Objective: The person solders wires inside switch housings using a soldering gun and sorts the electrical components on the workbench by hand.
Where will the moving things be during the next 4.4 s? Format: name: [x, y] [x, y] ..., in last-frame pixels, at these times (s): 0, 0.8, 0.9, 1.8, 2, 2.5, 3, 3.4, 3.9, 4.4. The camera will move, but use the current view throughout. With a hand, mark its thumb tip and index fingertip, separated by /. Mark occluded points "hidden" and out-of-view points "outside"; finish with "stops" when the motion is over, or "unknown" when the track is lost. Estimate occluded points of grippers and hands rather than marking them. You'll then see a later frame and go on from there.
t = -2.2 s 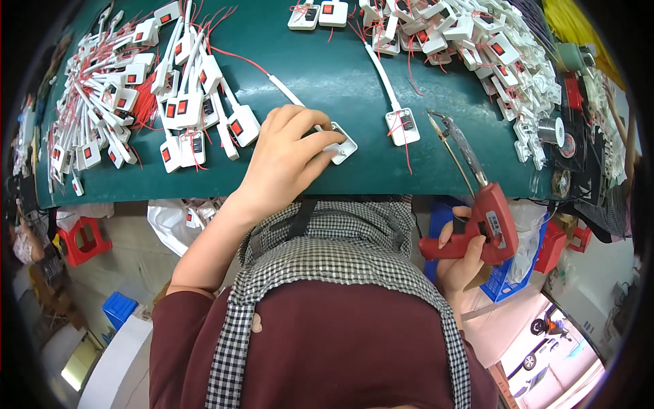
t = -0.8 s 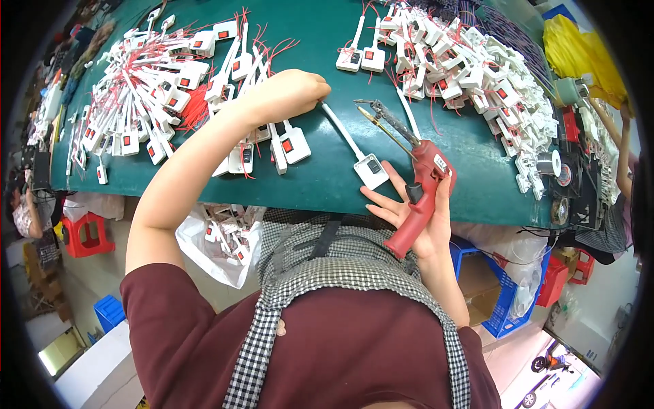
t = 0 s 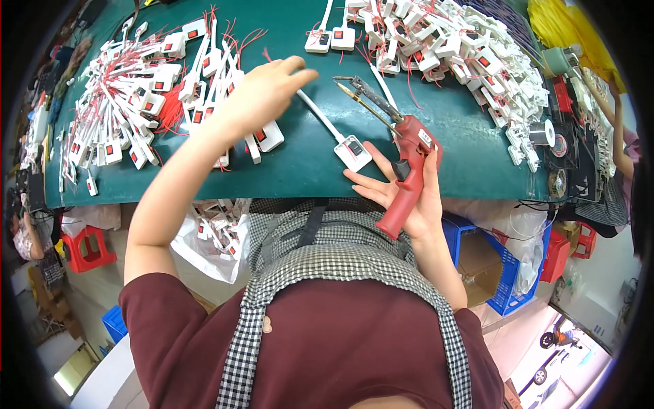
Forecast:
red soldering gun: [413, 141] [409, 153] [409, 152] [442, 181] [458, 196] [454, 213] [449, 209] [452, 211] [465, 208] [463, 203]
left hand: [284, 90]/[309, 73] [341, 163]/[348, 154] [342, 169]/[351, 161] [340, 157]/[344, 152] [335, 148]/[336, 142] [340, 161]/[334, 156] [332, 159]/[333, 157] [338, 161]/[335, 157] [340, 162]/[339, 159] [188, 138]/[186, 130]
right hand: [441, 153]/[389, 137] [423, 162]/[385, 139] [421, 163]/[384, 139] [459, 195]/[420, 166] [461, 215]/[440, 184] [447, 237]/[434, 208] [440, 229]/[427, 211] [447, 231]/[433, 207] [463, 228]/[445, 207] [462, 223]/[449, 197]

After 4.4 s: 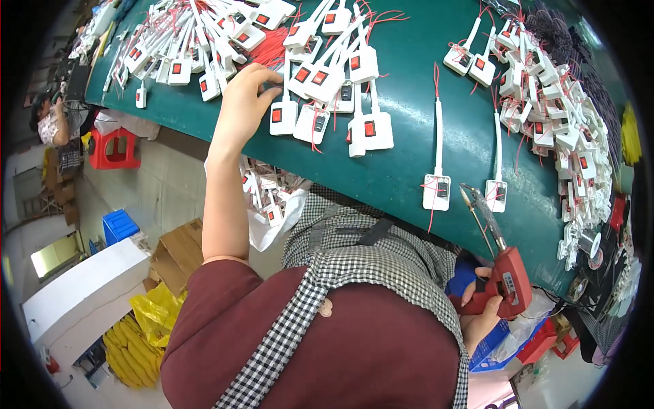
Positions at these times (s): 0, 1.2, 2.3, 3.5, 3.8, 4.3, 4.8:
red soldering gun: [510, 279] [507, 279] [501, 288] [499, 287] [504, 286] [511, 281] [494, 270]
short red wire: hidden [270, 59] hidden hidden hidden [418, 195] [418, 195]
left hand: [275, 90]/[276, 80] [267, 60]/[265, 57] [430, 193]/[433, 190] [430, 194]/[433, 191] [428, 195]/[431, 189] [258, 62]/[256, 56] [255, 56]/[254, 48]
right hand: [503, 298]/[499, 264] [500, 298]/[495, 265] [490, 308]/[485, 272] [487, 306]/[477, 275] [493, 307]/[483, 275] [504, 298]/[497, 269] [479, 280]/[483, 261]

